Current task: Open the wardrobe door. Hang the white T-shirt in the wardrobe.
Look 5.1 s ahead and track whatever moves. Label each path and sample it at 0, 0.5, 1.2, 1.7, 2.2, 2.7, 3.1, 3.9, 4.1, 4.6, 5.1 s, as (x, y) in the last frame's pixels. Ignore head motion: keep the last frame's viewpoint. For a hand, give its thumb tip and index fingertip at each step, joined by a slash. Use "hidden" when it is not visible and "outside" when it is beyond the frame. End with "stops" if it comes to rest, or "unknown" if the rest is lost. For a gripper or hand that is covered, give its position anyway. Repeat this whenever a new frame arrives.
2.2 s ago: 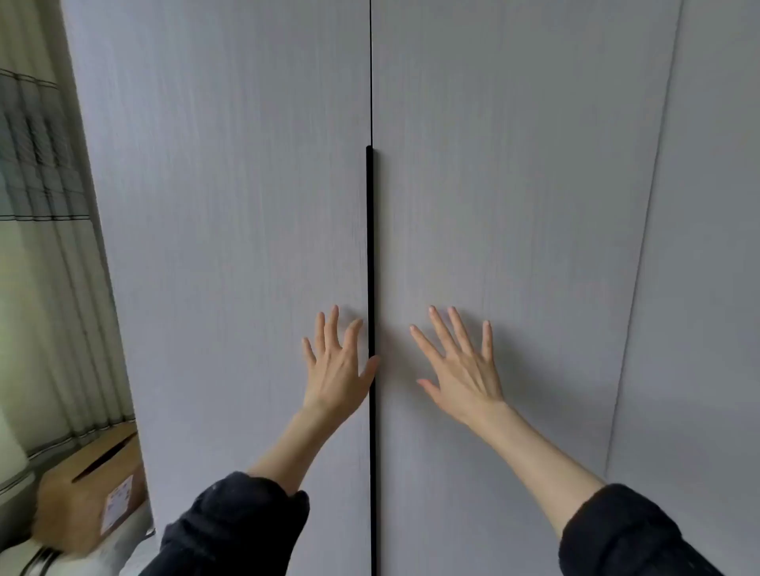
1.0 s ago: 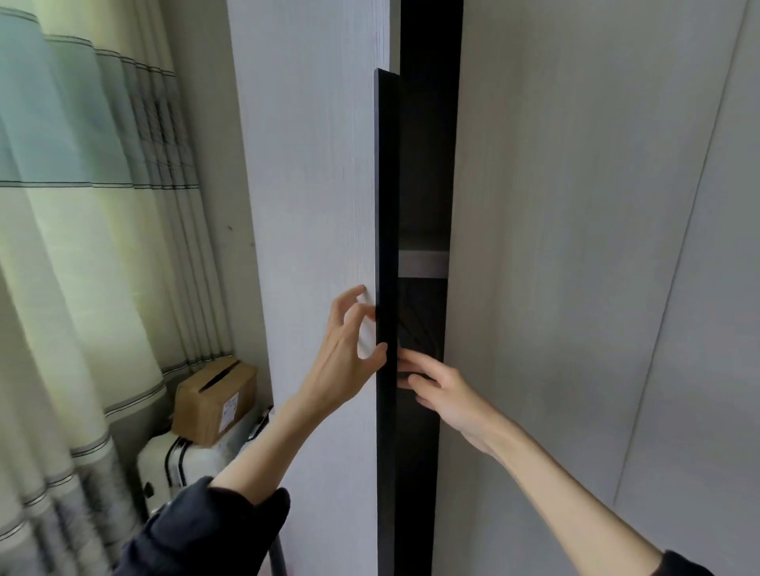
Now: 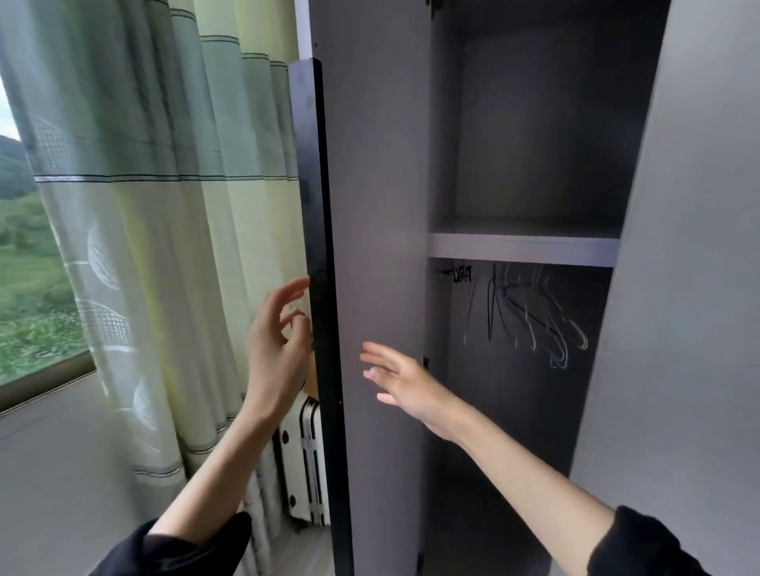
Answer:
gray wardrobe door with black handle: (374, 291) (380, 262) (380, 262) (380, 262) hidden hidden hidden hidden hidden hidden hidden
plain gray wardrobe door: (689, 297) (689, 297) outside outside outside outside outside hidden hidden hidden hidden
left hand: (299, 313)/(314, 276) (537, 312)/(553, 293) (612, 275)/(654, 250) (683, 322)/(745, 281) outside outside unknown
right hand: (371, 367)/(363, 340) (600, 321)/(606, 289) (676, 317)/(678, 280) outside outside outside outside unknown

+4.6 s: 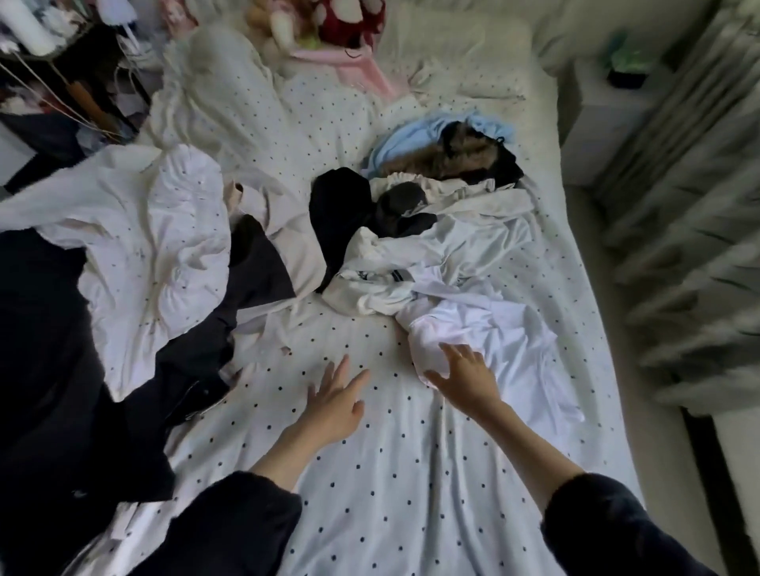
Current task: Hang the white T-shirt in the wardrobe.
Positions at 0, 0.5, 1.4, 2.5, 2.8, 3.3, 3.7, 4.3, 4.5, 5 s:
white T-shirt with bear print: (493, 350) (492, 358) outside (405, 525) (395, 507) (426, 510) (412, 511) (457, 520) (444, 518) (544, 563)
left hand: (357, 396)/(364, 365) (361, 429)/(361, 404) (456, 506)/(470, 499) (327, 448)/(324, 423) (449, 564)/(455, 530) (497, 575)/(503, 531) outside (512, 399)/(511, 400) (498, 446)/(498, 430) (602, 522)/(614, 501)
right hand: (426, 371)/(440, 342) (469, 399)/(463, 401) (683, 519)/(654, 486) (530, 560)/(550, 541) (553, 574)/outside (634, 575)/outside outside outside outside (742, 545)/(732, 543)

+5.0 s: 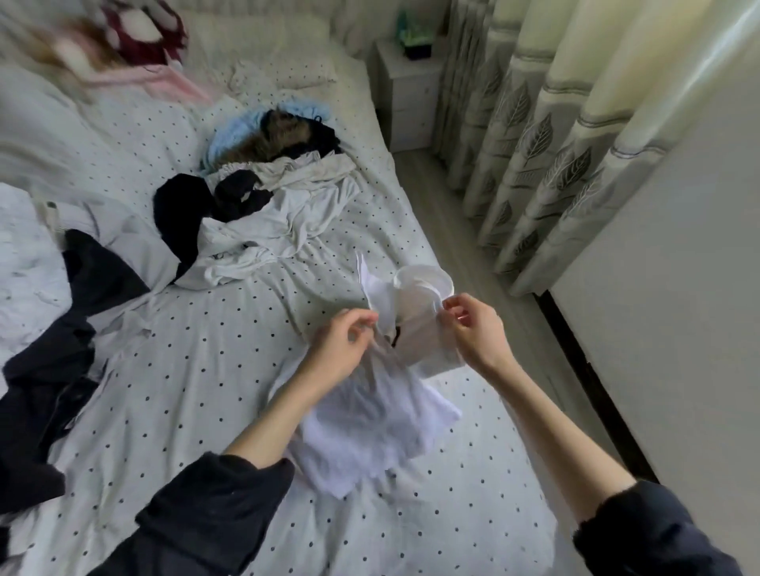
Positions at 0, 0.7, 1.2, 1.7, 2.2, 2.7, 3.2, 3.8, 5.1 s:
white T-shirt with bear print: (374, 392) (706, 551) hidden hidden hidden hidden hidden hidden hidden
left hand: (365, 330)/(375, 317) outside unknown

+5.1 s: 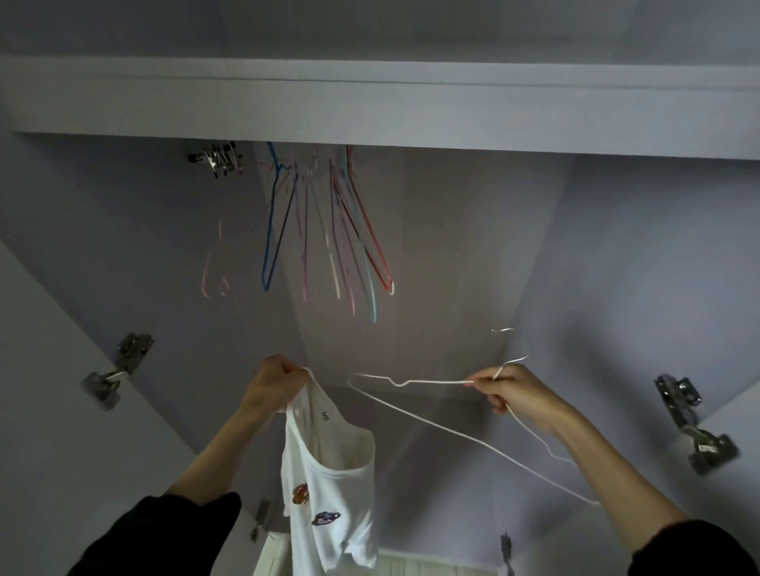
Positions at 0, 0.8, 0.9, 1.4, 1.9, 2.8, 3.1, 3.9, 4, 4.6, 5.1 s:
white T-shirt with bear print: (327, 493) (334, 428) (329, 421) (341, 432) (324, 434) (346, 436) (346, 432) (398, 440) (398, 438) (384, 425) (386, 447)
white wire hanger: (487, 398) (393, 366) (399, 352) (382, 336) (323, 326) (344, 314) (371, 321) (418, 297) (418, 297) (380, 311) (402, 323)
left hand: (299, 376)/(300, 380) (355, 313)/(355, 312) (366, 326)/(362, 318) (347, 320)/(349, 315) (277, 321)/(289, 312) (299, 314)/(311, 310) (327, 320)/(337, 313) (299, 346)/(301, 336) (295, 347)/(299, 342) (325, 328)/(336, 331) (344, 331)/(353, 331)
right hand: (474, 383)/(465, 383) (376, 347)/(366, 349) (392, 329)/(381, 331) (418, 336)/(416, 351) (448, 407)/(453, 393) (427, 358)/(426, 353) (370, 315)/(372, 320) (411, 282)/(407, 298) (411, 284)/(410, 301) (387, 305)/(385, 295) (473, 345)/(460, 338)

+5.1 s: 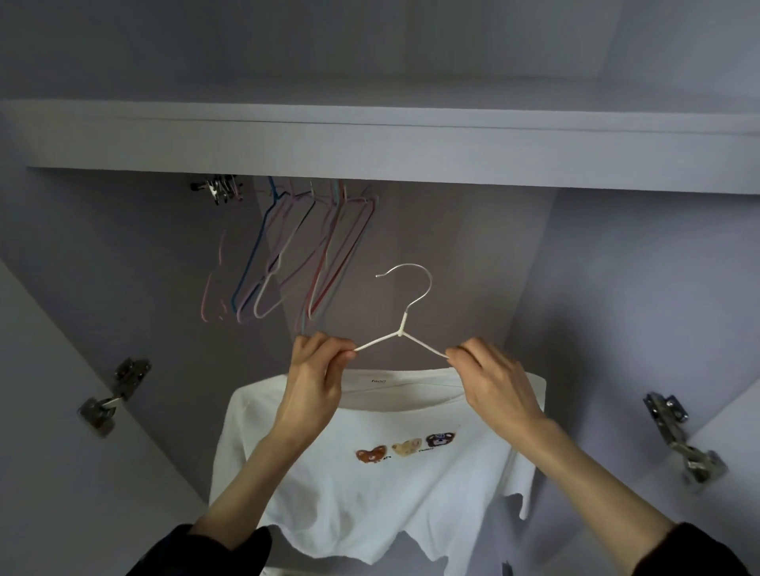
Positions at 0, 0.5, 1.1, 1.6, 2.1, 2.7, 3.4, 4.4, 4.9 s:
white T-shirt with bear print: (386, 469) (480, 473) (509, 393) (519, 352) (531, 345) (522, 326) (553, 365) (536, 353) (531, 386)
white wire hanger: (400, 344) (482, 335) (549, 265) (580, 224) (579, 221) (594, 226) (622, 225) (609, 223) (630, 228)
left hand: (343, 352)/(352, 353) (420, 330)/(440, 313) (448, 231)/(526, 164) (450, 228)/(536, 164) (450, 231)/(537, 165) (455, 228)/(536, 164) (454, 232)/(532, 162) (451, 247)/(524, 168) (426, 314)/(461, 244)
right hand: (469, 365)/(456, 358) (542, 357)/(532, 349) (555, 304)/(543, 294) (573, 256)/(567, 236) (573, 252)/(567, 235) (581, 256)/(580, 235) (615, 271)/(623, 245) (605, 271)/(607, 243) (534, 314)/(543, 273)

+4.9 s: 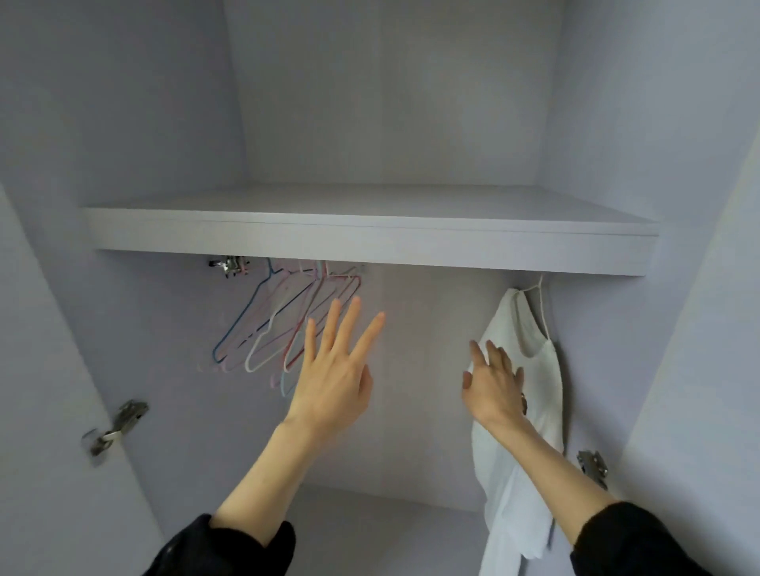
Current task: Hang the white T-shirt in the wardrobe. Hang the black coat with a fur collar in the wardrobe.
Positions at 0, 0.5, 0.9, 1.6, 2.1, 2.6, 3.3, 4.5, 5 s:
left hand: (358, 360)/(379, 306) outside unknown
right hand: (467, 371)/(476, 336) outside unknown

